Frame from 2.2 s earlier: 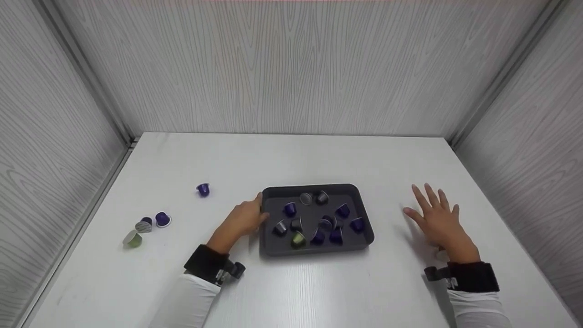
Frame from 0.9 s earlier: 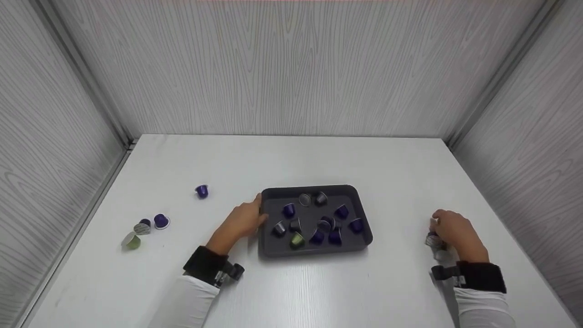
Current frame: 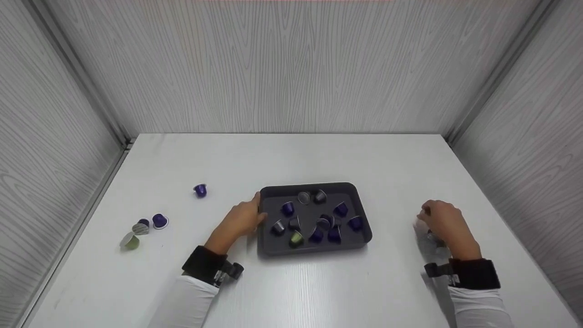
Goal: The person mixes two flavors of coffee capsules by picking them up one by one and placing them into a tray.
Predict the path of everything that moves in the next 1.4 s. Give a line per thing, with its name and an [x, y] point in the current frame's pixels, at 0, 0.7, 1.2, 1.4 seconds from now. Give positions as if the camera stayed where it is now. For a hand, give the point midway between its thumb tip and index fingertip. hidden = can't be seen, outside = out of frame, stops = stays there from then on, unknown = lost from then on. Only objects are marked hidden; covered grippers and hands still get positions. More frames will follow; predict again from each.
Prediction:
green coffee capsule: [425, 210] [396, 203] [371, 200] [358, 197]
right hand: [416, 209] [388, 200] [364, 199] [352, 197]

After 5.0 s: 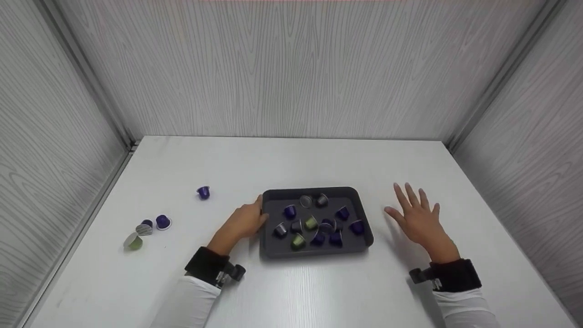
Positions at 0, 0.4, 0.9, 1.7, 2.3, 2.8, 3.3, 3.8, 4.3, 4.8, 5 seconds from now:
dark gray coffee capsule: hidden hidden hidden [434, 243] [433, 239] [431, 230] [413, 220] [393, 207] [374, 197] [348, 193] [341, 196]
right hand: [387, 192] [401, 200] [419, 211] [430, 225] [426, 236] [423, 231] [404, 218] [385, 202] [367, 192] [341, 189] [334, 191]

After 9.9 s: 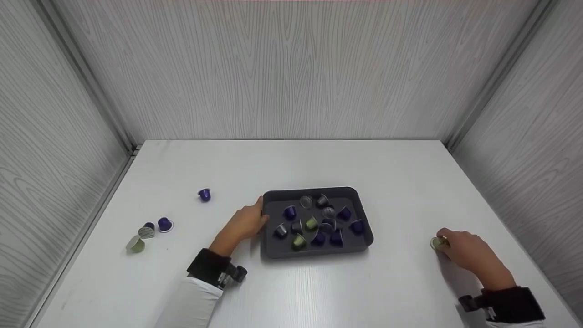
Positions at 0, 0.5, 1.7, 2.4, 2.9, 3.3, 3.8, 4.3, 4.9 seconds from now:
green coffee capsule: [438, 242] [434, 235] [378, 218] [354, 228] [349, 231] stops
right hand: [435, 239] [429, 231] [371, 214] [351, 223] [346, 223] [347, 220] [363, 218] [388, 218] [409, 228]

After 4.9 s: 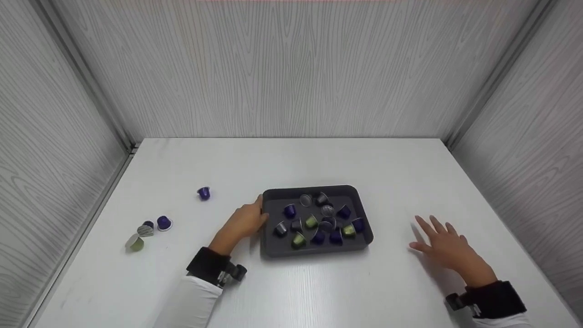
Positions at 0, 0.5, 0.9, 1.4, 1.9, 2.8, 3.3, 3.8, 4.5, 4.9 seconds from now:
dark gray coffee capsule: hidden hidden [439, 244] [433, 236] [415, 222] [369, 196] [353, 187] [343, 190] [339, 196] [339, 198]
right hand: [409, 227] [426, 237] [433, 242] [427, 236] [407, 223] [363, 194] [346, 186] [337, 189] [336, 185] [344, 183]

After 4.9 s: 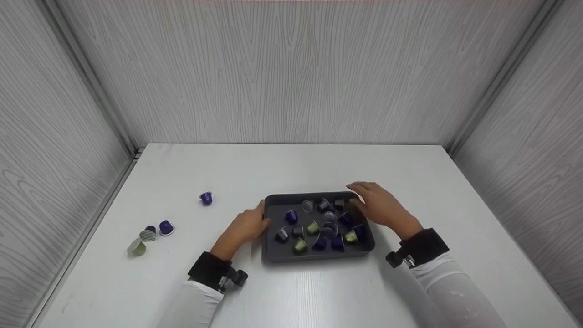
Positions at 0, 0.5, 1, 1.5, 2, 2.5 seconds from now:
left hand: [263, 205] [264, 203] [264, 197] [248, 190] [224, 187] [212, 186]
right hand: [345, 190] [361, 196] [362, 208] [360, 208] [360, 207] [361, 212]

